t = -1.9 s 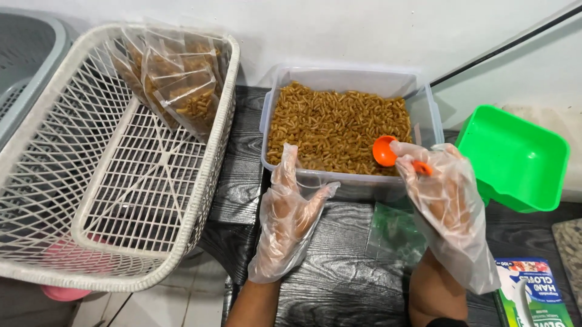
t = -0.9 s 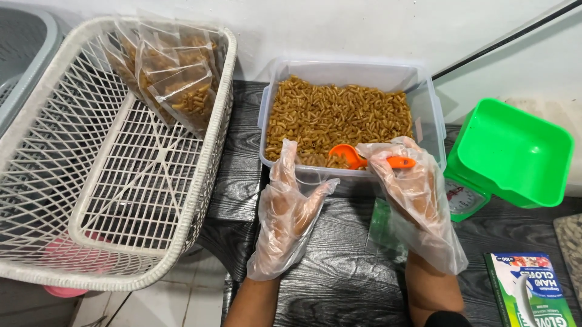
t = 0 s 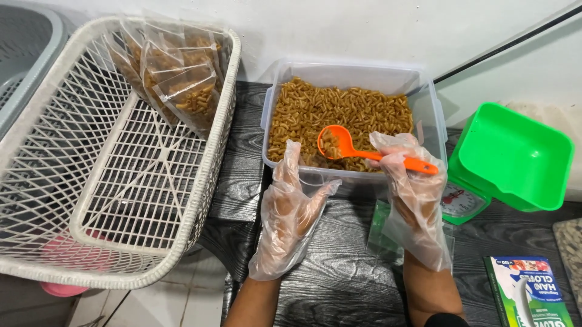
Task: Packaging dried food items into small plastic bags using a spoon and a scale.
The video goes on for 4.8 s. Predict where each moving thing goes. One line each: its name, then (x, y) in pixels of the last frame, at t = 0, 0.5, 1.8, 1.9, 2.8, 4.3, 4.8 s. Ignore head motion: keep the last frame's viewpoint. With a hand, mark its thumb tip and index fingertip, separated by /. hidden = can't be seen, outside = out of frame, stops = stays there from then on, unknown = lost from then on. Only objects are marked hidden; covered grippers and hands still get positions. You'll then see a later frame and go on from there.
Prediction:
orange plastic spoon: (356, 153) (349, 165) (344, 158) (344, 161) (347, 167) (347, 161) (359, 152)
right hand: (380, 152)/(383, 151) (363, 197)/(358, 177) (355, 163)/(356, 158) (358, 160)/(358, 154) (369, 198)/(356, 175) (362, 154)/(372, 151) (379, 146)/(383, 150)

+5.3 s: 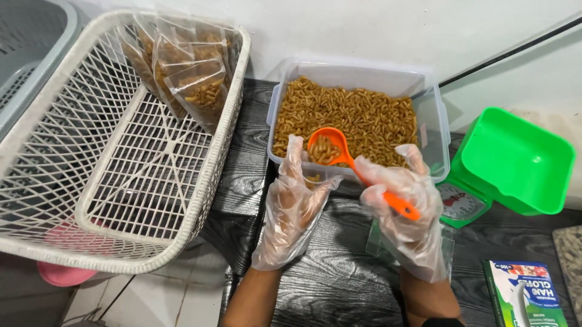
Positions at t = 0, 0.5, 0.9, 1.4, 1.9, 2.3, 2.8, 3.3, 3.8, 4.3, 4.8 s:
orange plastic spoon: (352, 163) (384, 148) (404, 160) (365, 160) (346, 156) (362, 154) (345, 167) (374, 152) (378, 145) stops
small clear plastic zip bag: (312, 179) (312, 177) (313, 176) (312, 177) (313, 178) (313, 178) (312, 174) (313, 177) (292, 177) (271, 179) (292, 175)
left hand: (348, 180)/(296, 136) (343, 177)/(295, 134) (342, 177)/(297, 134) (345, 176)/(299, 136) (344, 179)/(298, 138) (347, 180)/(300, 141) (342, 175)/(296, 137) (338, 175)/(295, 133) (327, 177)/(274, 135) (309, 176)/(249, 136) (320, 174)/(270, 134)
right hand: (369, 186)/(363, 176) (391, 180)/(386, 159) (410, 154)/(410, 141) (371, 151)/(375, 149) (356, 150)/(361, 152) (378, 159)/(384, 161) (358, 196)/(348, 177) (379, 152)/(384, 146) (355, 225)/(345, 211) (342, 248)/(335, 234) (369, 158)/(371, 132)

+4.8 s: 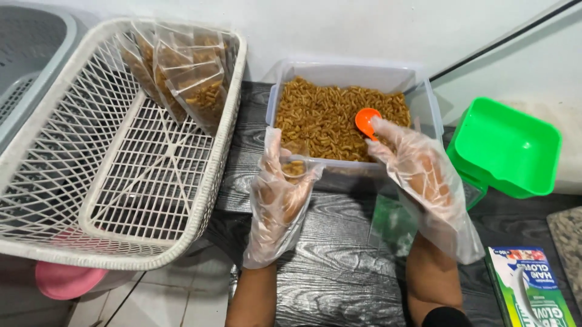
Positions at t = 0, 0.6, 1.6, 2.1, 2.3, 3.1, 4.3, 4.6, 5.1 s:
orange plastic spoon: (374, 134) (364, 130) (327, 137) (343, 132) (341, 137) (345, 137) (344, 134) (335, 144) (338, 140)
left hand: (321, 166)/(271, 129) (312, 164)/(268, 128) (328, 164)/(283, 134) (334, 164)/(288, 130) (336, 167)/(290, 133) (320, 161)/(275, 128) (323, 164)/(281, 134) (325, 164)/(279, 130) (322, 161)/(275, 127)
right hand: (367, 149)/(368, 124) (366, 117)/(373, 116) (338, 132)/(335, 129) (363, 129)/(366, 129) (355, 145)/(356, 147) (364, 166)/(358, 146) (363, 132)/(364, 134) (354, 165)/(349, 151) (355, 174)/(357, 153)

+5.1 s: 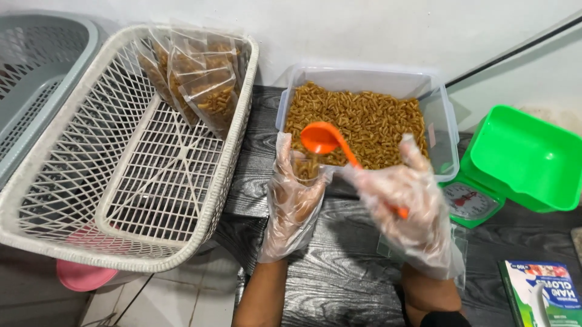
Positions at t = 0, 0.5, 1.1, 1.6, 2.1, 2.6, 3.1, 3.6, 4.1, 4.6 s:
orange plastic spoon: (346, 151) (388, 145) (381, 142) stops
small clear plastic zip bag: (306, 169) (327, 191) (363, 214) (359, 224) (368, 214) (369, 205) (364, 208) (359, 215) (360, 221) (359, 225)
left hand: (330, 170)/(284, 135) (362, 197)/(302, 150) (368, 207)/(362, 193) (374, 256)/(360, 209) (343, 218)/(340, 211) (344, 220)/(341, 204) (328, 212)/(331, 201) (334, 214)/(332, 202) (329, 218)/(334, 203) (369, 251)/(359, 205)
right hand: (363, 186)/(365, 166) (390, 163)/(390, 150) (381, 221)/(378, 218) (364, 239)/(365, 228) (386, 212)/(400, 224) (399, 201)/(404, 207) (392, 209)/(396, 214) (386, 226)/(390, 226) (382, 235)/(373, 233) (379, 238)/(379, 196)

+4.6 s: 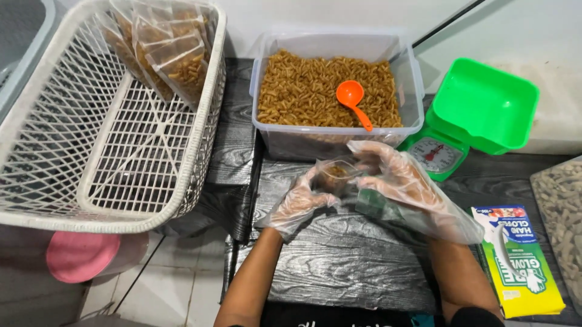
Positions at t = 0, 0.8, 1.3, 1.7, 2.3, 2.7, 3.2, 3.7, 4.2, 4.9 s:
small clear plastic zip bag: (335, 177) (420, 153) (519, 77) (499, 86) (500, 87) (499, 87) (499, 87) (499, 89) (484, 115) (332, 169)
left hand: (345, 201)/(336, 161) (430, 177)/(437, 125) (516, 92)/(515, 58) (502, 92)/(509, 61) (514, 88)/(520, 52) (506, 90)/(521, 55) (504, 91)/(521, 51) (508, 90)/(521, 51) (516, 114)/(516, 71) (331, 164)/(324, 155)
right hand: (353, 185)/(351, 146) (436, 164)/(441, 160) (550, 79)/(546, 88) (524, 90)/(528, 92) (545, 81)/(554, 73) (539, 70)/(540, 78) (546, 65)/(544, 74) (544, 68)/(545, 73) (509, 97)/(506, 104) (344, 160)/(342, 160)

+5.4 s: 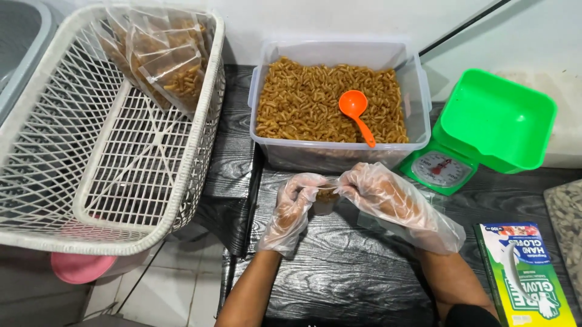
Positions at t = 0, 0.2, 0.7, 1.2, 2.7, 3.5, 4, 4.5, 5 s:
small clear plastic zip bag: (326, 195) (322, 198) (325, 201) (323, 200) (62, 73) (115, 61) stops
left hand: (317, 186)/(321, 183) (312, 186)/(322, 184) (316, 191)/(318, 190) (309, 187)/(312, 187) (88, 98)/(63, 90) (159, 114)/(154, 109) (151, 116)/(131, 113) (270, 130)/(259, 124) (383, 221)/(378, 190)
right hand: (344, 189)/(351, 191) (342, 189)/(343, 192) (341, 192)/(343, 197) (342, 193)/(343, 196) (38, 53)/(59, 61) (49, 40)/(85, 56) (226, 95)/(233, 102) (468, 210)/(436, 199) (424, 226)/(438, 199)

